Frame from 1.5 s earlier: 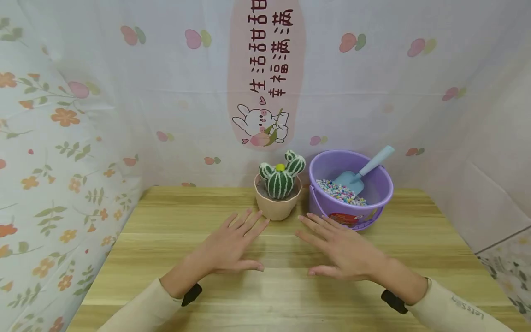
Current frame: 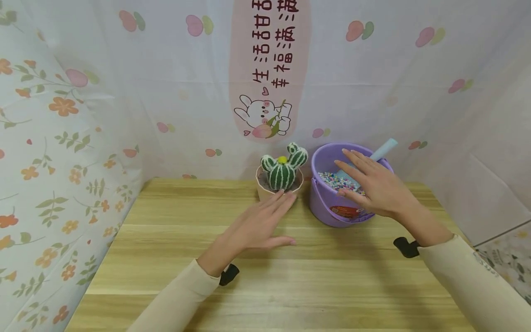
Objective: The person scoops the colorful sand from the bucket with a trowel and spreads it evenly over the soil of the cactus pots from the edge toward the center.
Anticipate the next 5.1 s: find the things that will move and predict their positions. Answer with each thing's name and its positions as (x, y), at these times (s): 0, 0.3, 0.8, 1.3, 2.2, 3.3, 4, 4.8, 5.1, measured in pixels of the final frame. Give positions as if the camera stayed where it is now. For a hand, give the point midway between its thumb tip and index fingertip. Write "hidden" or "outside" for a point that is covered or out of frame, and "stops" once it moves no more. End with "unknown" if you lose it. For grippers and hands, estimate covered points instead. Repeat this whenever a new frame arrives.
light blue plastic trowel: (370, 160) (370, 160) (370, 160) (370, 160) (370, 160) (362, 162) (359, 162) stops
left hand: (298, 219) (305, 218) (314, 212) (320, 205) (320, 196) (324, 189) stops
right hand: (342, 178) (347, 166) (358, 150) (370, 141) (396, 133) (389, 135) (375, 137) (368, 142) (368, 143)

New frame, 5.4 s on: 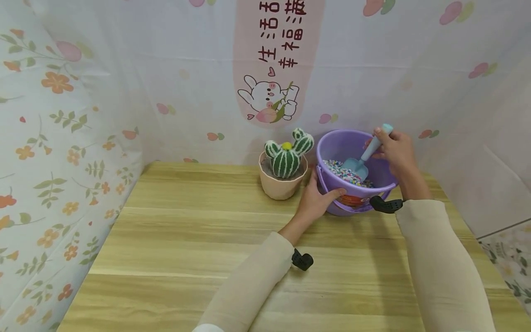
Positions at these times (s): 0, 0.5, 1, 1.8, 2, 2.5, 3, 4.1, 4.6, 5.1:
left hand: (332, 176) (333, 175) (332, 175) (332, 175) (332, 176) (332, 176) (332, 176) (330, 179) (318, 180) (305, 183)
right hand: (378, 131) (379, 132) (381, 133) (387, 129) (391, 127) (397, 126) (403, 124) (419, 129) (416, 135) (409, 140)

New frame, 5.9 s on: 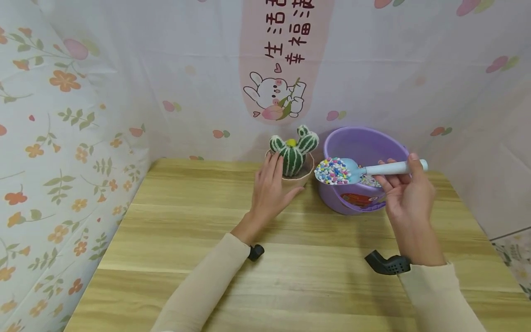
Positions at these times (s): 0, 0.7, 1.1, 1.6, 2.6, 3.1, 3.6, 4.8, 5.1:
light blue plastic trowel: (369, 170) (361, 178) (360, 183) (358, 187) (351, 190) (349, 189) (347, 189) stops
cactus in a beige pot: (290, 168) (290, 168) (289, 168) (288, 172) (284, 185) stops
left hand: (296, 173) (286, 168) (283, 167) (283, 170) (279, 186) stops
right hand: (417, 155) (406, 165) (403, 170) (402, 175) (390, 177) (385, 178) (383, 177) (383, 174) (381, 173)

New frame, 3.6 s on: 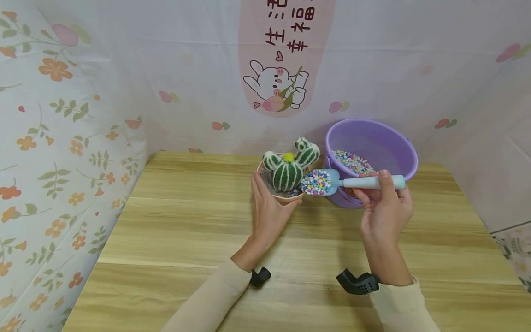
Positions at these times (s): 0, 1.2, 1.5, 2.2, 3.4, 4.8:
light blue plastic trowel: (351, 183) (352, 180) (350, 179) (350, 178) (348, 175) (346, 173)
right hand: (388, 171) (388, 167) (386, 167) (386, 165) (383, 160) (379, 156)

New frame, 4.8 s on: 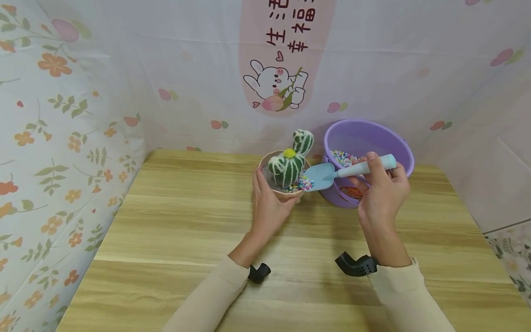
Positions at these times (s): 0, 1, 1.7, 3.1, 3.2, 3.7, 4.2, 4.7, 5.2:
light blue plastic trowel: (344, 172) (345, 169) (378, 150) (406, 143) (404, 144) (400, 146) (394, 148) (388, 150) (384, 150)
left hand: (281, 180) (281, 180) (282, 179) (279, 171) stops
right hand: (377, 156) (375, 151) (419, 129) (436, 116) (431, 117) (410, 119) (404, 123) (401, 126) (394, 129)

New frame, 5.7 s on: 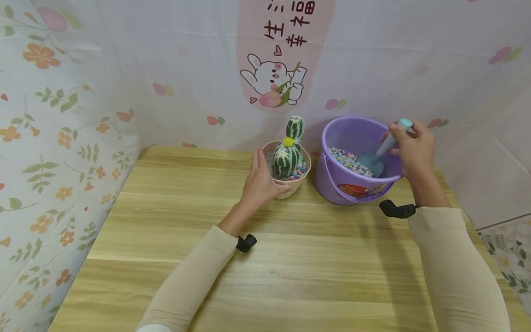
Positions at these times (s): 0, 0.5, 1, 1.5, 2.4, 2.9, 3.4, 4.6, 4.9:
light blue plastic trowel: (382, 150) (381, 151) (382, 150) (384, 147) (391, 140) (393, 139) (392, 138) (360, 152) (354, 154)
cactus in a beige pot: (287, 167) (287, 167) (286, 168) (285, 168) (285, 169) (285, 168) (284, 168) (275, 174) (272, 175)
left hand: (279, 166) (279, 166) (279, 167) (280, 168) (277, 166) (276, 166) (276, 166) (265, 172) (264, 176)
right hand: (397, 125) (405, 121) (407, 120) (413, 120) (429, 118) (437, 116) (439, 117) (405, 132) (395, 136)

